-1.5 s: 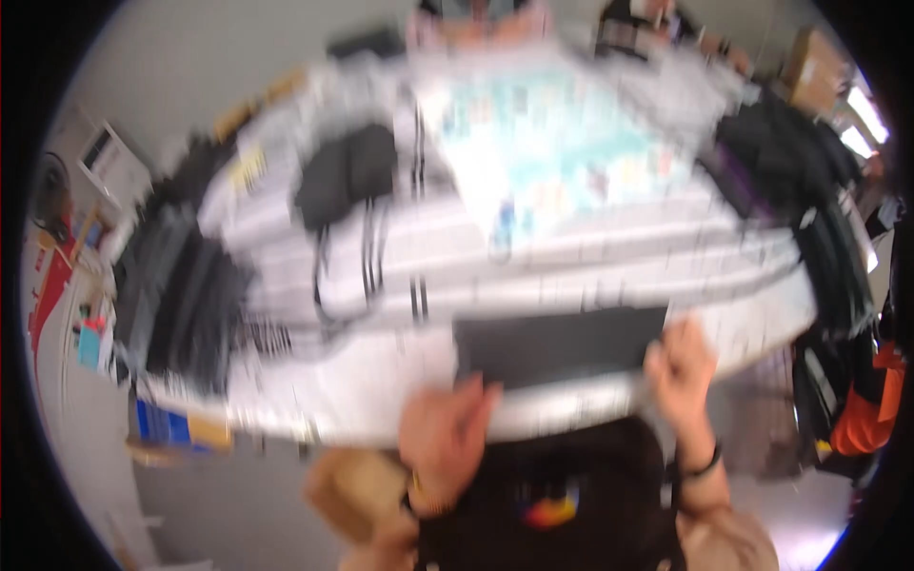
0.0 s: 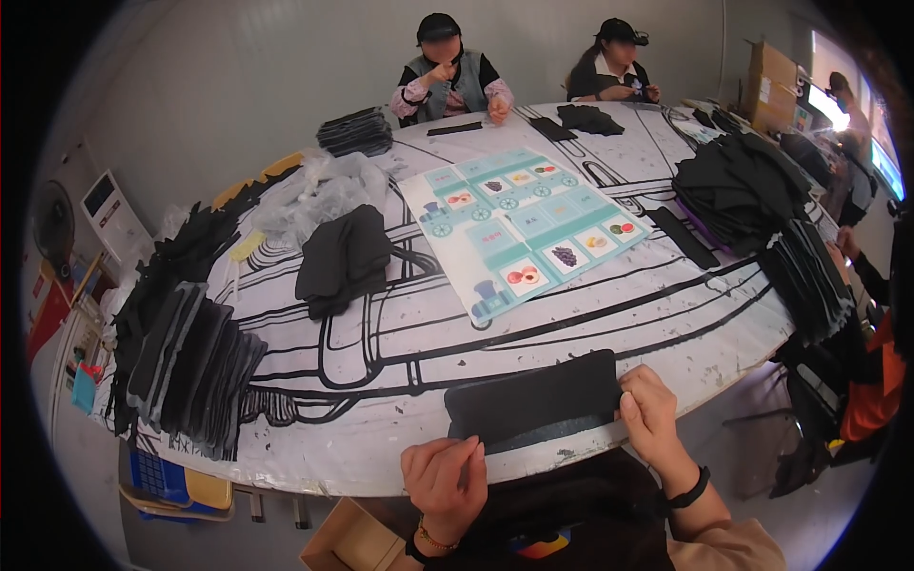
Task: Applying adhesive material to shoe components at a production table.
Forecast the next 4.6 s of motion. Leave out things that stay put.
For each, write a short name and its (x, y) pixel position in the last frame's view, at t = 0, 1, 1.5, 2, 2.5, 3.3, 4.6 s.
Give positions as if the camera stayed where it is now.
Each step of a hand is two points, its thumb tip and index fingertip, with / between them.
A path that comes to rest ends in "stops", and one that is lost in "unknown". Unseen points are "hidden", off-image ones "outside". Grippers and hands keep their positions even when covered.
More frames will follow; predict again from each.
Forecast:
left hand: (475, 448)/(474, 441) (458, 432)/(455, 424) (464, 440)/(463, 431) (466, 438)/(465, 430) (467, 434)/(470, 428) (470, 438)/(476, 432) (462, 442)/(466, 436)

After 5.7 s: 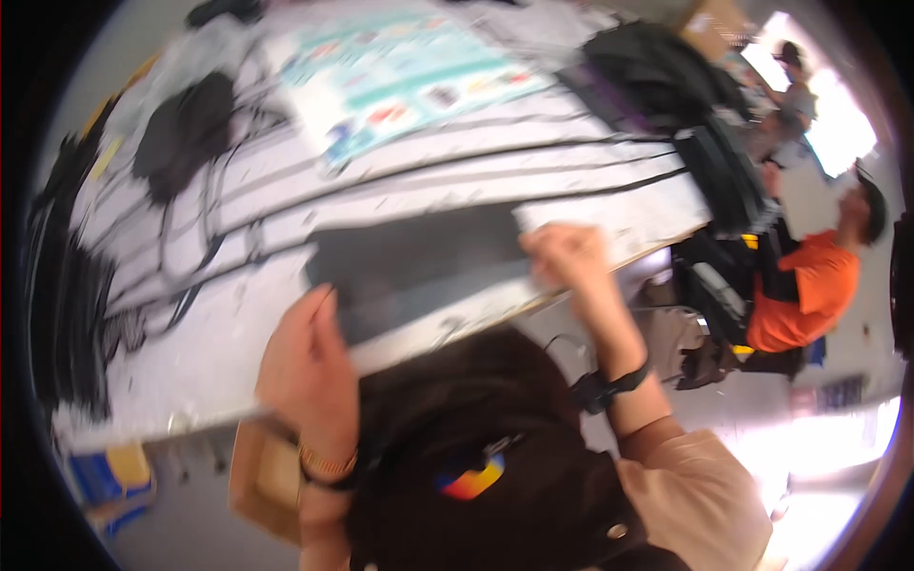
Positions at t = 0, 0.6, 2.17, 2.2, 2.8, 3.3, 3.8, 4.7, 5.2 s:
black rectangular fabric piece: (421, 257) (389, 245) (558, 396) (552, 390) (507, 385) (505, 397) (624, 334) (573, 300) (388, 272)
grey adhesive-coated shoe panel: (426, 283) (398, 283) (401, 282) (401, 283) (375, 290) (391, 299) stops
left hand: (313, 303)/(312, 294) (358, 324)/(270, 263) (314, 321)/(296, 290) (307, 323)/(290, 294) (261, 342)/(248, 311) (235, 385)/(218, 374) (249, 363)/(230, 351) (449, 435)/(376, 364) (346, 383)/(251, 338)
right hand: (520, 235)/(526, 268) (499, 233)/(512, 273) (594, 270)/(580, 307) (589, 270)/(576, 304) (550, 279)/(566, 309) (551, 297)/(566, 321) (665, 237)/(645, 260) (625, 207)/(592, 198) (559, 233)/(534, 261)

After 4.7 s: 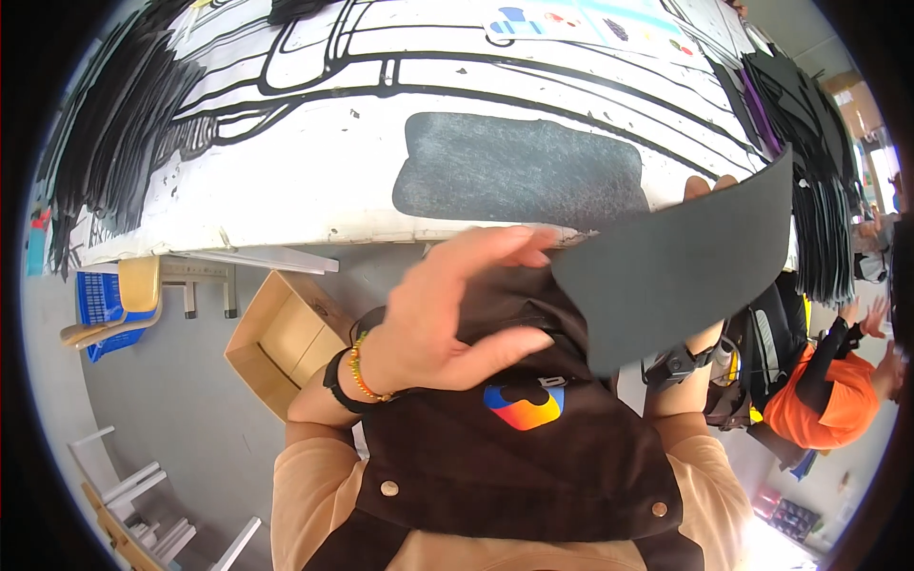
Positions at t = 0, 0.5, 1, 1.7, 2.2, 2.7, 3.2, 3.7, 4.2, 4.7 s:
black rectangular fabric piece: (671, 274) (561, 142) (539, 156) (531, 163) (532, 168) (533, 170) (532, 170) stops
left hand: (535, 334)/(518, 219) (462, 230)/(391, 131) (416, 178)/(419, 152) (398, 188)/(402, 174) (400, 190)/(406, 175) (410, 188)/(409, 173) (417, 191)/(424, 178) (431, 193)/(439, 180) (420, 190)/(427, 177) (420, 193)/(427, 177)
right hand: (750, 217)/(728, 192) (710, 197)/(676, 211) (657, 191)/(648, 216) (638, 203)/(641, 214) (638, 205)/(641, 220) (643, 199)/(644, 214) (640, 200)/(643, 214) (646, 208)/(644, 208) (631, 215)/(644, 239) (626, 208)/(639, 228)

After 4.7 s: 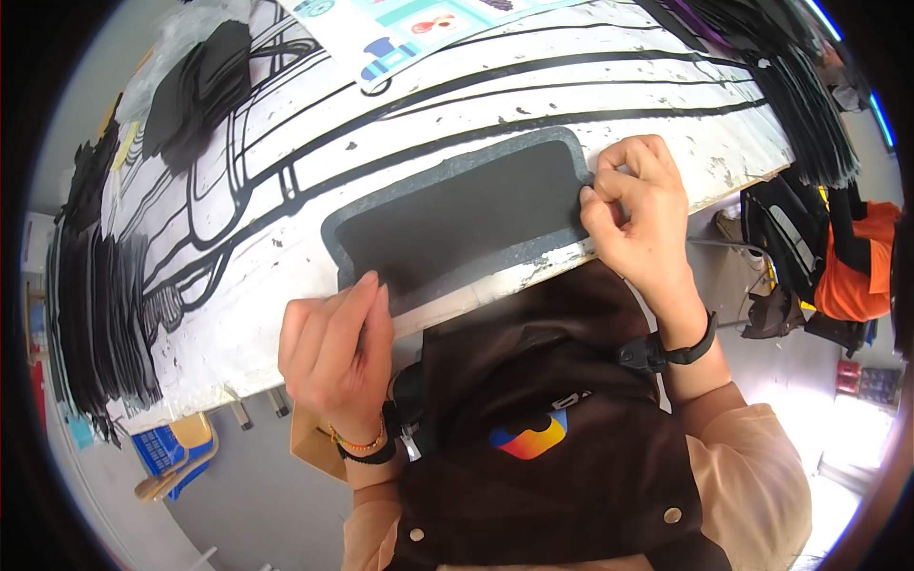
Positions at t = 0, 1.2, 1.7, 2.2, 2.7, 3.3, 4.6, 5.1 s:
black rectangular fabric piece: (461, 214) (450, 243) (413, 251) (411, 298) (414, 275) (417, 273) (426, 281) (453, 254)
grey adhesive-coated shoe panel: (460, 218) (458, 233) (452, 217) (446, 271) (444, 251) (449, 250) (455, 258) (454, 259)
left hand: (372, 289)/(367, 278) (330, 281)/(327, 272) (333, 281)/(333, 267) (328, 272)/(331, 255) (322, 257)/(328, 242) (323, 257)/(327, 241) (337, 257)/(332, 244) (342, 258)/(335, 246)
right hand: (591, 199)/(613, 215) (618, 188)/(622, 190) (600, 75)/(632, 90) (367, 228)/(363, 221) (374, 226)/(361, 222) (381, 225)/(368, 218) (400, 222)/(378, 212) (393, 182)/(382, 175)

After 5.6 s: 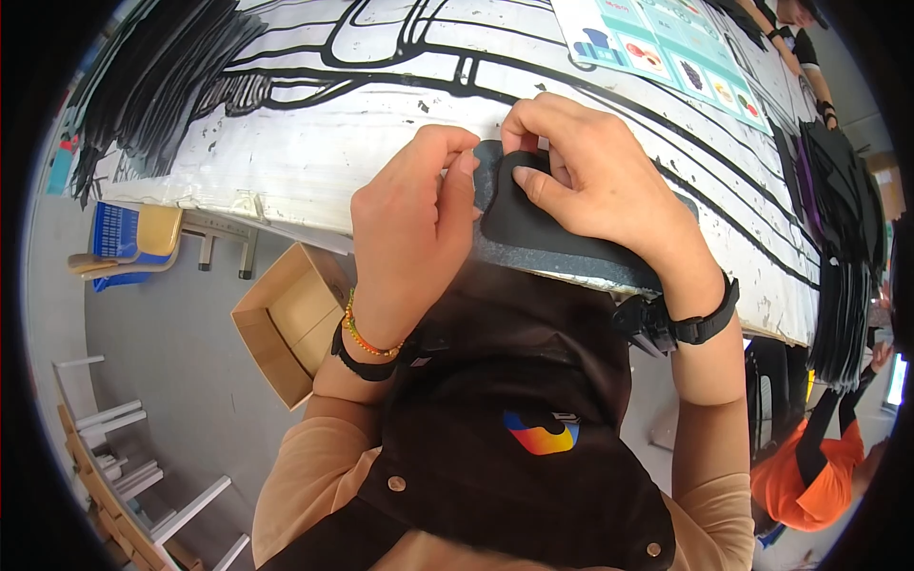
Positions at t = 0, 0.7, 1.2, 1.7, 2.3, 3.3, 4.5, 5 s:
black rectangular fabric piece: (564, 223) (584, 216) (594, 206) (613, 213) (613, 213) (579, 202) (570, 204) (589, 204)
grey adhesive-coated shoe panel: (564, 228) (580, 220) (589, 209) (592, 217) (575, 208) (561, 208) (586, 206) (586, 206)
left hand: (465, 152)/(470, 141) (470, 151)/(476, 141) (452, 158)/(460, 140) (501, 225)/(512, 212) (467, 190)/(476, 178) (599, 234)/(607, 233) (614, 261)/(635, 235) (591, 271)/(604, 204)
right hand: (532, 174)/(528, 151) (535, 185)/(519, 153) (535, 287)/(534, 209) (522, 282)/(533, 206) (674, 287)/(676, 267) (646, 307)/(655, 285) (649, 307)/(659, 293) (669, 300)/(698, 267)

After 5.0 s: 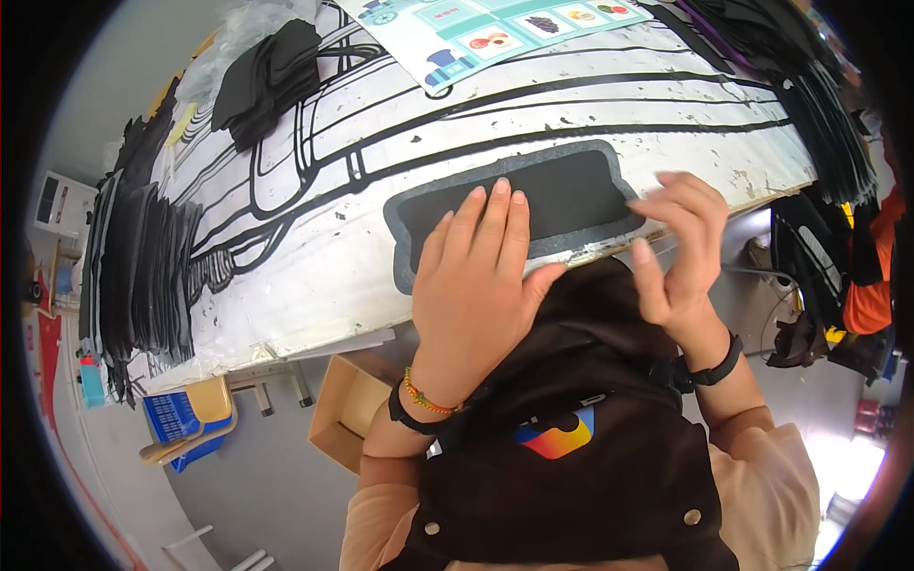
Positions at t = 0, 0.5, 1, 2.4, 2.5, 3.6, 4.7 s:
pair of grey wavy-edged shoe panels: hidden hidden hidden outside outside outside (575, 142)
left hand: (548, 260)/(521, 199) (501, 270)/(512, 199) (494, 277)/(508, 212) (128, 169)/(119, 139) (238, 58)/(228, 27) outside (442, 165)/(475, 120)
right hand: (629, 242)/(633, 198) (549, 221)/(534, 174) (588, 209)/(561, 176) (616, 110)/(610, 150) (600, 129)/(607, 153) (587, 139)/(601, 157) (598, 141)/(581, 127)

